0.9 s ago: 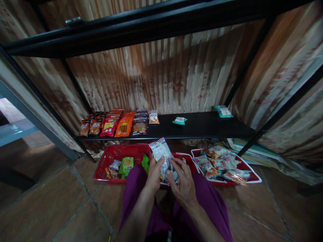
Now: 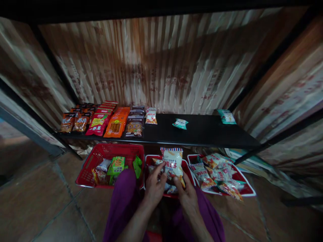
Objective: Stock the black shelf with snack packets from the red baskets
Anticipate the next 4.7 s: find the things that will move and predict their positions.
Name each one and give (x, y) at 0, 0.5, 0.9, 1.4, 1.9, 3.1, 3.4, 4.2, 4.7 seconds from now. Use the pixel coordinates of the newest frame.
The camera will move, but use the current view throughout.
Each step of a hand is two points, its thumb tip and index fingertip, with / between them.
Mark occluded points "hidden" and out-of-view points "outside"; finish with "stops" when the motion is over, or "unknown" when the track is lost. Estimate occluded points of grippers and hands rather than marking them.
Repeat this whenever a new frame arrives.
white snack packet with striped edges: (173, 165) (165, 137) (156, 118) (153, 118) (153, 119) stops
left hand: (166, 172)/(165, 162) (159, 147)/(159, 137) (153, 130)/(154, 122) (153, 132)/(154, 124) (153, 135)/(153, 126) (165, 156)/(169, 156) (157, 185)/(161, 183) (153, 178)/(153, 166) (158, 173)/(160, 171)
right hand: (175, 176)/(177, 167) (168, 144)/(169, 141) (158, 123)/(159, 122) (156, 122)/(156, 122) (156, 124)/(157, 124) (163, 183)/(161, 181) (164, 189)/(162, 188) (163, 185)/(161, 186) unknown

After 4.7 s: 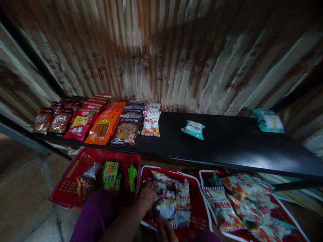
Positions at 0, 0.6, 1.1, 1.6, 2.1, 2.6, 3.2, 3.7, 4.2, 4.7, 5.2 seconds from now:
white snack packet with striped edges: (167, 206) (167, 213) (167, 232) outside outside outside outside outside outside outside outside
left hand: (155, 196)/(158, 191) (172, 208)/(171, 204) (166, 207)/(165, 203) outside/(167, 237) outside outside unknown

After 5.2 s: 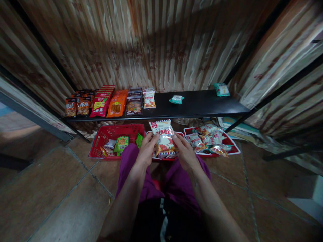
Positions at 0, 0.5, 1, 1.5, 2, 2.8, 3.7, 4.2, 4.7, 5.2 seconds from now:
white snack packet with striped edges: (164, 137) (157, 134) (159, 131) (159, 132) (159, 133) (161, 132) (155, 130) (165, 141) (167, 141) (162, 139)
left hand: (160, 135)/(160, 134) (154, 132)/(152, 131) (160, 139)/(155, 128) (159, 136)/(154, 130) (159, 137)/(155, 132) (160, 138)/(156, 132) (159, 136)/(153, 128) (165, 148)/(163, 134) (164, 148)/(164, 134) (157, 145)/(158, 135)
right hand: (172, 136)/(170, 133) (161, 143)/(168, 133) (166, 140)/(167, 134) (165, 139)/(167, 136) (164, 141)/(169, 139) (170, 140)/(171, 138) (160, 152)/(153, 142) (169, 127)/(169, 120) (167, 122)/(166, 127) (170, 125)/(169, 125)

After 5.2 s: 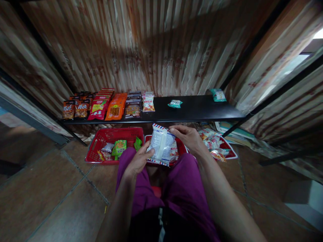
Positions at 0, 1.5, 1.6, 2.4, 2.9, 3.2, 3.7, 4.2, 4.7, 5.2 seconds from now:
white snack packet with striped edges: (161, 145) (149, 139) (150, 140) (154, 145) (154, 146) (154, 146) (157, 146) (157, 148) (151, 152) (155, 147)
left hand: (156, 150)/(157, 140) (147, 138)/(148, 135) (146, 138)/(147, 135) (141, 135)/(139, 131) (141, 137)/(142, 137) (141, 137)/(142, 137) (145, 138)/(142, 133) (147, 139)/(146, 135) (143, 141)/(143, 138) (142, 136)/(146, 137)
right hand: (170, 130)/(169, 130) (158, 149)/(161, 150) (158, 150)/(161, 150) unknown

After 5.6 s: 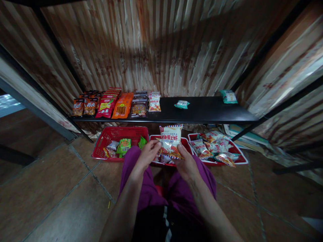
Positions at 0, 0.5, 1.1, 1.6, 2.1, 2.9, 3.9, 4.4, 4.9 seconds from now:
white snack packet with striped edges: (170, 141) (168, 144) (167, 143) (166, 131) (160, 108) (157, 105) (156, 108) stops
white snack packet with striped edges: hidden hidden hidden hidden hidden hidden (168, 143) (169, 153) (169, 147)
left hand: (162, 144)/(161, 143) (165, 147)/(164, 146) (163, 148)/(162, 144) (160, 140)/(159, 134) (157, 116)/(154, 108) (157, 115)/(153, 108) (158, 131)/(162, 127) (163, 158)/(166, 156) (160, 151)/(164, 150)
right hand: (177, 145)/(173, 143) (179, 144)/(172, 144) (171, 149)/(171, 144) (167, 137)/(167, 133) (162, 113)/(162, 110) unknown

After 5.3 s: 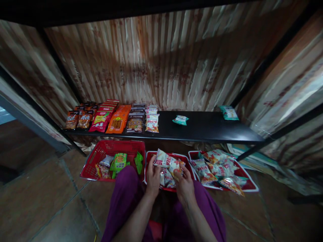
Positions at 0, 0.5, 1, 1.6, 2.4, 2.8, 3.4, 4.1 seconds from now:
white snack packet with striped edges: (169, 163) (164, 165) (167, 163) (171, 165) (169, 166) (162, 168) (155, 181) (172, 201)
left hand: (159, 165)/(156, 157) (155, 159)/(155, 158) (157, 166)/(154, 164) (159, 172)/(155, 173) (154, 167)/(152, 170) (145, 154)/(144, 155) (153, 150)/(153, 150) (167, 166)/(167, 165)
right hand: (175, 170)/(180, 165) (169, 176)/(185, 165) (185, 167)/(187, 159) (196, 162)/(197, 159) (192, 166)/(194, 165) (174, 180)/(177, 180) (178, 183)/(175, 177) (184, 174)/(183, 176)

